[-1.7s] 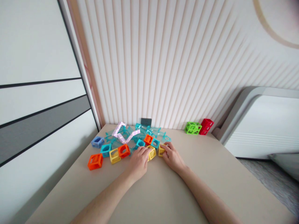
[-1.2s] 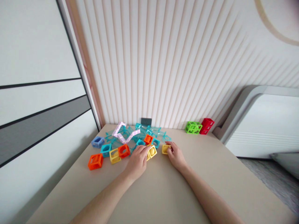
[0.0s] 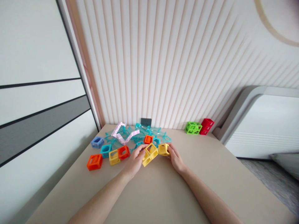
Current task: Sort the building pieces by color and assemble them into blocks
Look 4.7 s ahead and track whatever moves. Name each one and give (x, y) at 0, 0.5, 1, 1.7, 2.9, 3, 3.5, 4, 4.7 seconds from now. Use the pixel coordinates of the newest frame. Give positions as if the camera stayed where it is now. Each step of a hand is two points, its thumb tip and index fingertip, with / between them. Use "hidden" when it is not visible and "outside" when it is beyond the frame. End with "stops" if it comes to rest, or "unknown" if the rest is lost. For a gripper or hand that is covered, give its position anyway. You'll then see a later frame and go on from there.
yellow cube piece: (164, 149) (167, 150) (166, 151) (166, 150) (171, 146) (172, 146) (173, 147) (169, 149) (163, 151)
yellow cube piece: (152, 151) (155, 150) (158, 155) (157, 155) (162, 144) (164, 144) (164, 144) (160, 148) (151, 152)
yellow cube piece: (146, 159) (149, 159) (151, 164) (148, 161) (150, 155) (150, 154) (149, 155) (155, 166) (154, 165)
left hand: (147, 149)/(149, 146) (150, 151)/(152, 146) (154, 157)/(157, 152) (151, 152)/(151, 148) (147, 146)/(154, 151) (147, 146)/(154, 151) (147, 146)/(154, 151) (159, 161)/(161, 161) (159, 159)/(162, 156)
right hand: (168, 146)/(163, 148) (173, 148)/(167, 144) (171, 148)/(166, 144) (163, 154)/(163, 144) (166, 145)/(171, 140) (167, 145)/(172, 140) (168, 146)/(173, 140) (163, 149)/(169, 142) (158, 154)/(163, 144)

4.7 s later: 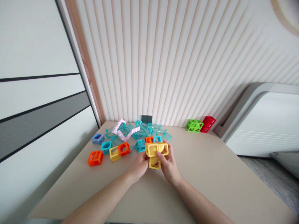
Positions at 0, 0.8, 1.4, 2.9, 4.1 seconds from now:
yellow cube piece: (163, 149) (164, 146) (161, 145) (160, 149) (158, 145)
yellow cube piece: (152, 149) (153, 145) (147, 143) stops
yellow cube piece: (155, 162) (158, 158) (150, 160) stops
left hand: (160, 156)/(162, 153) (154, 153)/(153, 142) (147, 144)/(151, 145) (150, 146)/(151, 147) (149, 146)/(149, 144)

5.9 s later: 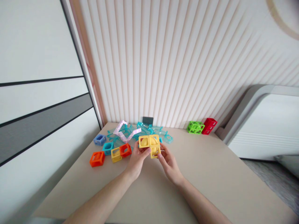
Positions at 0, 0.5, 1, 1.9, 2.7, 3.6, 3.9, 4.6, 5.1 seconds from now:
yellow cube piece: (155, 141) (154, 141) (153, 141) (158, 145) stops
yellow cube piece: (156, 152) (155, 152) (154, 153) (158, 157) (158, 157) (157, 157) (158, 158) stops
left hand: (151, 148)/(147, 140) (151, 148)/(150, 140) (150, 147)/(150, 139) (155, 152)/(152, 143) (155, 151)/(151, 143) (155, 152)/(151, 144) (155, 151)/(153, 143) (126, 154)/(124, 145) (125, 152)/(125, 144)
right hand: (159, 154)/(158, 143) (158, 156)/(156, 145) (157, 156)/(156, 144) (160, 152)/(156, 148) stops

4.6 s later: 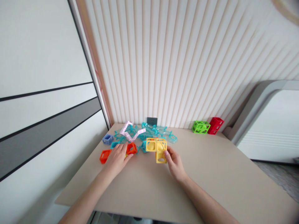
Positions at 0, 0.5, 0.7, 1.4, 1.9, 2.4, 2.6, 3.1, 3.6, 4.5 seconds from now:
yellow cube piece: (162, 145) (160, 145) (161, 146) (159, 146) (159, 146) (158, 146) (158, 147) (159, 146) (161, 145) (175, 138)
yellow cube piece: (151, 145) (150, 145) (150, 146) (149, 147) (148, 147) (148, 147) (148, 147) (148, 147) (151, 145) (165, 134)
yellow cube piece: (161, 157) (161, 158) (161, 157) (160, 158) (160, 158) (159, 159) (159, 159) (159, 159) (161, 156) (171, 148)
yellow cube piece: (125, 156) hidden hidden hidden hidden hidden hidden (131, 167) (128, 164) (151, 150)
orange cube piece: (132, 149) (133, 148) (135, 148) (140, 151) (140, 151) (142, 154) stops
left hand: (131, 153)/(129, 144) (130, 151)/(130, 143) (131, 151)/(133, 142) (134, 153)/(138, 144) (135, 154)/(134, 151) (136, 159)/(135, 158) (136, 159)/(136, 155) (139, 165)/(137, 153) (130, 166)/(130, 155) (155, 152)/(153, 142)
right hand: (165, 151)/(160, 148) (164, 151)/(160, 148) (164, 152)/(160, 147) (163, 152)/(158, 148) (163, 152)/(158, 148) (162, 152)/(158, 149) (162, 152)/(158, 149) (162, 152)/(158, 149) (164, 150)/(159, 148) (178, 143)/(172, 150)

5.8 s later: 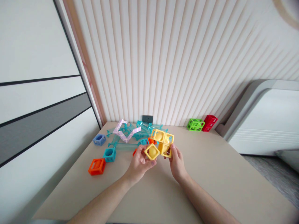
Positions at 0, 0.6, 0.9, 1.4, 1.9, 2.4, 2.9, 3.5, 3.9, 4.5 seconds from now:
yellow cube piece: (169, 139) (164, 141) (163, 142) (161, 143) (159, 146) (158, 146) (157, 147) (155, 146) (157, 149) (156, 146)
yellow cube piece: (159, 136) (153, 138) (152, 139) (150, 142) (147, 146) stops
yellow cube piece: (166, 150) (161, 152) (161, 153) (161, 155) (158, 159) (158, 160) (157, 160) (155, 160) (157, 164) (157, 160)
yellow cube piece: (152, 152) (149, 151) (150, 151) (151, 155) (147, 159) stops
left hand: (156, 161)/(150, 150) (155, 159)/(148, 148) (155, 159)/(148, 150) (147, 149)/(147, 141) (151, 153)/(149, 145) (153, 156)/(148, 146) (153, 155)/(148, 145) (149, 151)/(149, 144) (151, 153)/(151, 147) (151, 152)/(150, 144)
right hand: (172, 144)/(167, 151) (166, 146)/(161, 147) (165, 147)/(160, 147) (166, 147)/(160, 146) (162, 152)/(157, 149) (161, 153)/(156, 150) (161, 154)/(155, 149) (163, 154)/(154, 150) (162, 152)/(157, 158) (162, 151)/(157, 153)

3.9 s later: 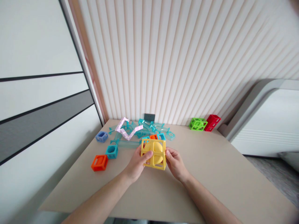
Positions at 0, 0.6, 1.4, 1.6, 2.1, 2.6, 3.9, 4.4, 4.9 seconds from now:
yellow cube piece: (159, 162) (159, 158) (162, 156) (163, 157) (160, 156) (159, 158) (158, 156) (158, 159) (157, 159)
right hand: (165, 151)/(159, 156) (165, 150)/(159, 151) (167, 148)/(165, 151) (168, 148)/(165, 150) (165, 149)/(158, 148) (161, 152)/(157, 148) (162, 152)/(157, 148) (162, 153)/(158, 149) (162, 154)/(158, 151)

